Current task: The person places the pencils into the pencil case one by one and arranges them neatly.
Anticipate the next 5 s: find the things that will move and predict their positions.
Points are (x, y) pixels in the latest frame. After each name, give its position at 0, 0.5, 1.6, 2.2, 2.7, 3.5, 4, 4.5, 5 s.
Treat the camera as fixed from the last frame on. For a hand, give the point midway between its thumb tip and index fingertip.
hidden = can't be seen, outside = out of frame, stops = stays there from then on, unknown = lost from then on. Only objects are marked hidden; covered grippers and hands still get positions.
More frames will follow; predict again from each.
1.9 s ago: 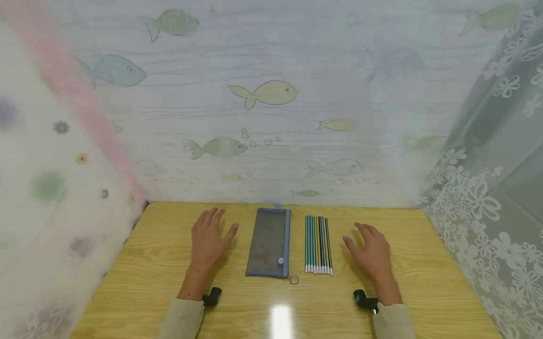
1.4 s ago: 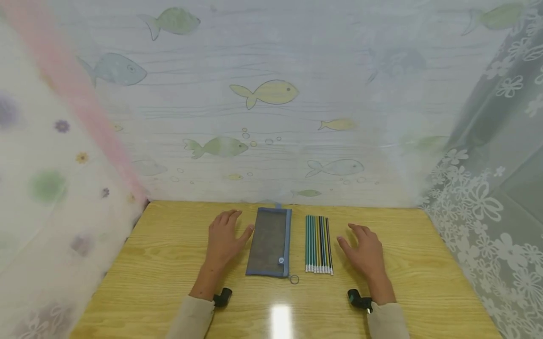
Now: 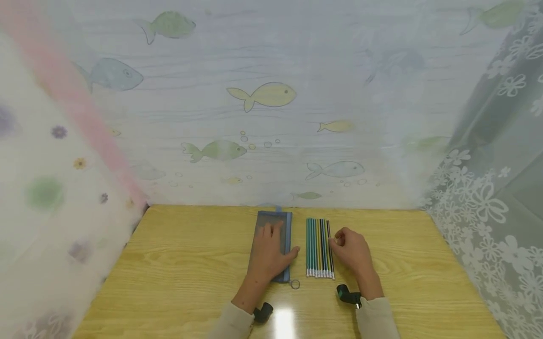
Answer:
black pencil: (331, 249) (331, 249) (332, 250) (334, 250) (336, 251) (318, 245) (303, 245) (300, 245) (298, 246)
right hand: (330, 239) (330, 247) (331, 252) (333, 252) (334, 251) (318, 247) (301, 245) (297, 246) (295, 245)

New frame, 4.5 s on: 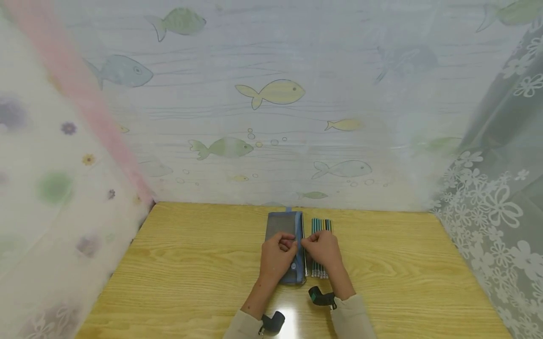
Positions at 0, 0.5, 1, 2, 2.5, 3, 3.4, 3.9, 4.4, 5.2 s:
black pencil: (305, 244) (303, 244) (301, 244) (272, 244) stops
yellow pencil: (334, 248) (334, 248) (334, 248) (334, 248) (334, 248) (335, 249) (336, 249) (337, 250) (335, 246) (320, 244)
right hand: (301, 244) (300, 243) (298, 242) (319, 236) (334, 243) (334, 249) (333, 248) (334, 248) (332, 246) (323, 245)

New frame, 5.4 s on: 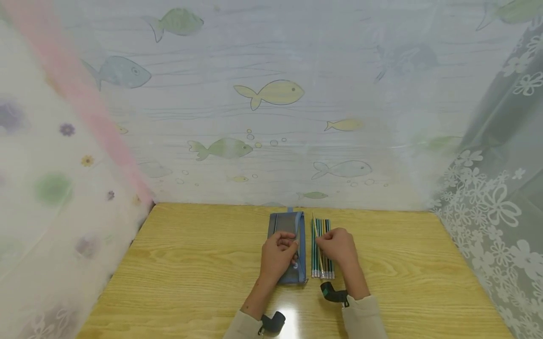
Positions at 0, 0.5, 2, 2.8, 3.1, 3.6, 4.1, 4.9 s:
yellow pencil: (317, 244) (311, 244) (302, 245) hidden hidden hidden hidden hidden
right hand: (318, 245) (310, 245) (301, 242) (313, 237) (324, 237) (331, 242) (330, 247) (332, 247)

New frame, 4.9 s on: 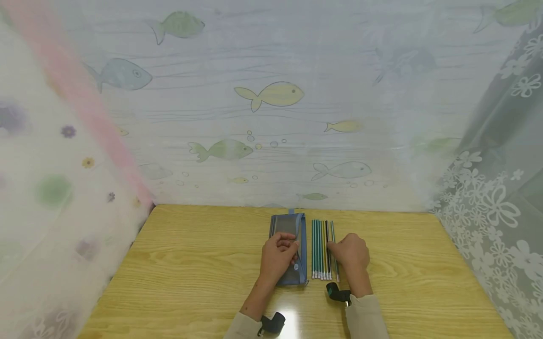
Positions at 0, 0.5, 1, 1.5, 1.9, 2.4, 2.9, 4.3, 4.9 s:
teal pencil: (335, 250) (331, 249) (319, 248) (311, 248) (309, 247) (306, 246) (302, 247) hidden hidden
right hand: (332, 248) (328, 247) (318, 246) (308, 244) (307, 243) (303, 243) (301, 243) (329, 245) (329, 250)

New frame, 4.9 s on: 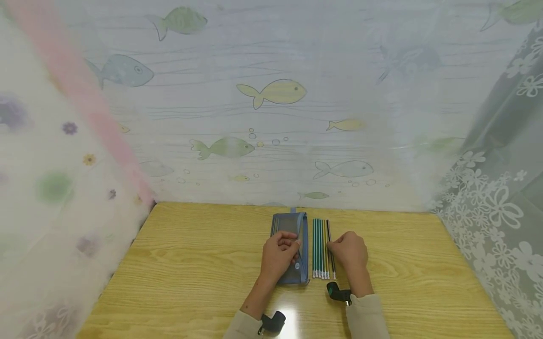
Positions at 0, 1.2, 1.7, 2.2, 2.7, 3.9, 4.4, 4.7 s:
black pencil: (331, 249) (335, 251) (331, 247) (320, 247) (313, 245) (304, 246) (302, 247) hidden
right hand: (330, 249) (332, 249) (330, 248) (321, 247) (315, 246) (302, 242) (302, 242) (309, 240)

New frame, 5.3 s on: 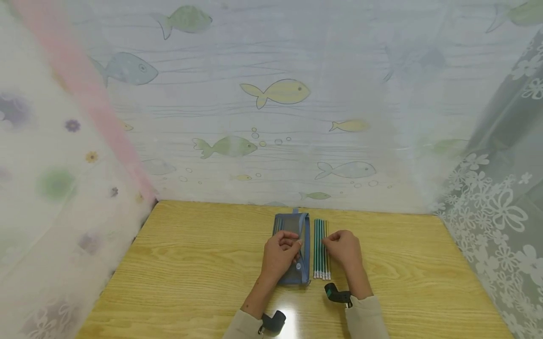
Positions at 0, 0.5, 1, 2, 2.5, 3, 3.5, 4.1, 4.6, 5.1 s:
yellow pencil: (327, 249) (327, 249) (328, 249) (329, 251) (329, 251) (325, 250) (318, 247) (314, 245) (311, 245) (307, 244)
right hand: (324, 241) (328, 244) (329, 249) (328, 251) (327, 251) (325, 249) (318, 247) (312, 244) (309, 243) (306, 241)

